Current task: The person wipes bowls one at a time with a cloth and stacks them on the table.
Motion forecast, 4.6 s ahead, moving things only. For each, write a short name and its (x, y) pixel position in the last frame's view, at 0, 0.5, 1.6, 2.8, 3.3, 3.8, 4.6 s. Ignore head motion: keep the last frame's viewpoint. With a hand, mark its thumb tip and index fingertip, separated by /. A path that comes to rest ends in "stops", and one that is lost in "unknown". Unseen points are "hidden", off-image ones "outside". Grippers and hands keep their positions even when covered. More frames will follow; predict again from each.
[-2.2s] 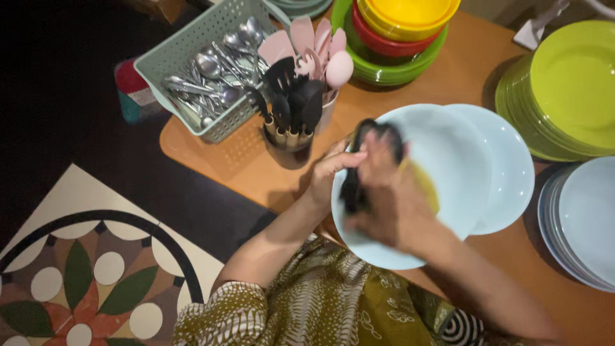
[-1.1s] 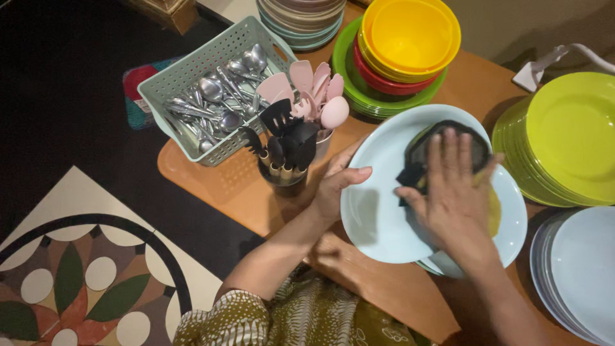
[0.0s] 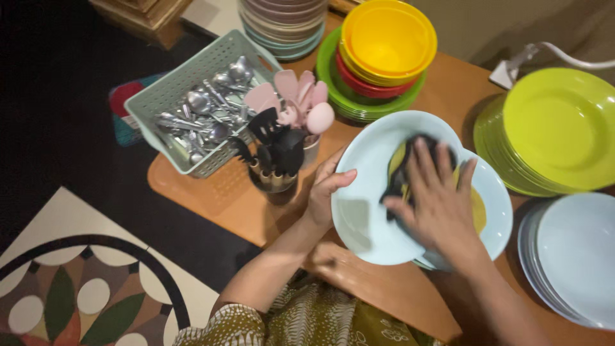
light blue bowl: (398, 186) (397, 192) (420, 202) (501, 195) (584, 275) (595, 269) (600, 265)
light blue bowl: (454, 210) (454, 210) (454, 210) (454, 210) (454, 210) (454, 210) (449, 230)
yellow and black cloth: (428, 185) (384, 192) (449, 183) outside outside outside outside
left hand: (350, 176)/(369, 143) (344, 168)/(362, 148) (371, 188)/(392, 157) (434, 179)/(437, 165) (538, 230)/(523, 233) (545, 240)/(519, 229) (418, 176)/(412, 160)
right hand: (387, 202)/(414, 156) (380, 235)/(378, 187) (425, 194)/(460, 156) outside unknown

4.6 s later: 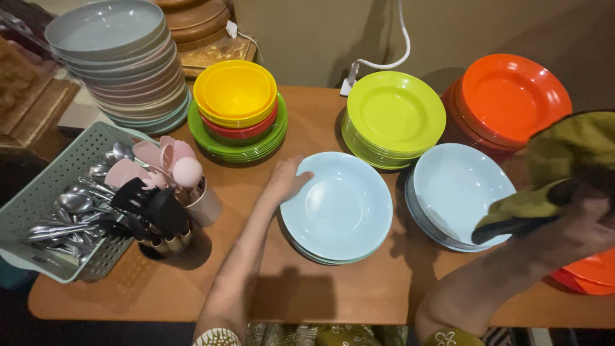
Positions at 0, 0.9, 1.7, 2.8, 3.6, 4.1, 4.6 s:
light blue bowl: (336, 206) (306, 153) (336, 133) (224, 128) (275, 135) (278, 129) (272, 113)
yellow and black cloth: (557, 178) (347, 161) (334, 151) (353, 117) (318, 146) (367, 127) (348, 137)
left hand: (311, 175)/(304, 164) (295, 130)/(302, 115) (306, 141)/(314, 123) (280, 116)/(292, 98) (286, 129)/(297, 111) (280, 129)/(295, 112) (259, 126)/(270, 105)
right hand: (596, 188)/(587, 175) (351, 171)/(360, 133) (308, 178)/(328, 137) (320, 139)/(332, 104) (301, 169)/(317, 130) (332, 134)/(358, 100) (323, 153)/(339, 120)

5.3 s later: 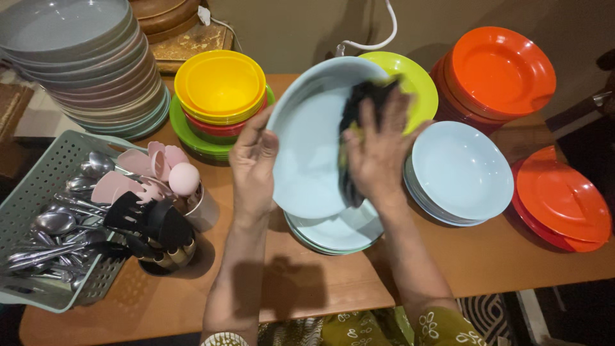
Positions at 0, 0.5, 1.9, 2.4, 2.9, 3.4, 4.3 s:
light blue bowl: (332, 137) (352, 163) (328, 152) (331, 162) (346, 183) (341, 186) (337, 192)
yellow and black cloth: (367, 130) (357, 136) (330, 152) (324, 175) (319, 189) (337, 176) (347, 177)
left hand: (273, 134)/(281, 110) (315, 142)/(323, 120) (275, 127)/(284, 109) (273, 138)/(283, 123) (285, 165)/(298, 153) (279, 172)/(293, 156) (279, 192)/(291, 164)
right hand: (339, 142)/(353, 107) (337, 144)/(353, 114) (313, 166)/(318, 134) (315, 193)/(311, 154) (305, 206)/(311, 183) (319, 188)/(334, 164) (313, 196)/(339, 160)

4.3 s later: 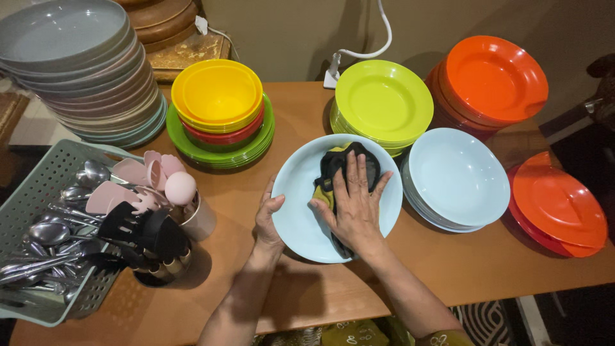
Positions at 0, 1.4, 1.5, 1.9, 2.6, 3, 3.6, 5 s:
light blue bowl: (336, 198) (327, 181) (334, 188) (327, 186) (325, 183) (324, 183) (342, 199) (328, 185)
yellow and black cloth: (346, 183) (359, 149) (342, 158) (346, 193) (350, 180) (297, 198) (322, 170) (334, 207)
left hand: (279, 198)/(291, 170) (273, 198)/(283, 165) (279, 198)/(288, 169) (273, 197)/(284, 167) (271, 193)/(283, 164) (264, 194)/(278, 177) (288, 195)/(299, 174) (271, 190)/(288, 172)
right hand: (313, 202)/(338, 166) (330, 174)/(346, 146) (311, 179)/(326, 151) (331, 210)/(337, 181) (331, 206)/(337, 177) (282, 226)/(286, 194) (300, 193)/(316, 163) (319, 237)/(322, 206)

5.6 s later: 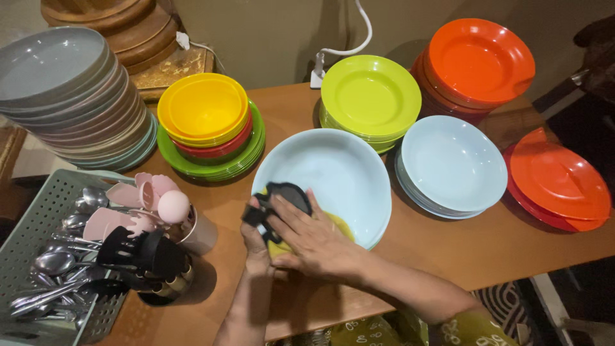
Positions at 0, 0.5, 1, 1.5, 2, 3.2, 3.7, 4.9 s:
light blue bowl: (322, 193) (321, 195) (331, 195) (338, 185) (330, 184) (316, 182) (318, 184) (314, 181)
yellow and black cloth: (290, 220) (369, 148) (391, 186) (409, 183) (393, 188) (319, 166) (302, 191) (326, 161)
left hand: (250, 204)/(272, 193) (265, 203)/(280, 178) (263, 203)/(283, 177) (258, 172)/(287, 169) (269, 165)/(282, 155) (263, 175)/(271, 163) (264, 180)/(273, 171) (260, 179)/(266, 166)
right hand: (278, 256)/(279, 212) (339, 171)/(363, 139) (376, 172)/(387, 161) (397, 196)/(420, 196) (387, 206)/(391, 199) (313, 182)/(312, 148) (295, 220)/(281, 178) (316, 178)/(325, 134)

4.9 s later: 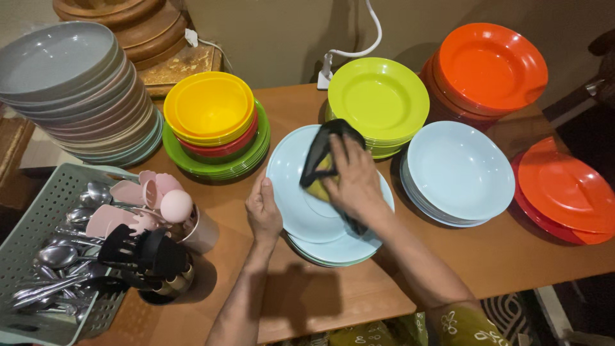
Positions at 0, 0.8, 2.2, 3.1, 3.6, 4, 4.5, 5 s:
light blue bowl: (320, 184) (320, 184) (323, 183) (322, 188) (313, 179) (332, 179) (314, 181) (321, 190)
yellow and black cloth: (332, 163) (337, 162) (313, 161) (312, 203) (371, 172) (400, 206) (379, 202) (332, 160)
left hand: (266, 180)/(272, 166) (266, 181)/(272, 165) (271, 180)/(278, 167) (263, 181)/(275, 168) (248, 181)/(262, 159) (247, 179)/(269, 156) (273, 193)/(274, 166) (278, 191)/(283, 170)
right hand: (322, 180)/(333, 136) (326, 172)/(342, 134) (302, 180)/(297, 146) (304, 237)/(289, 201) (370, 157)/(363, 145) (404, 209)/(405, 197) (395, 218)/(384, 198) (330, 177)/(334, 140)

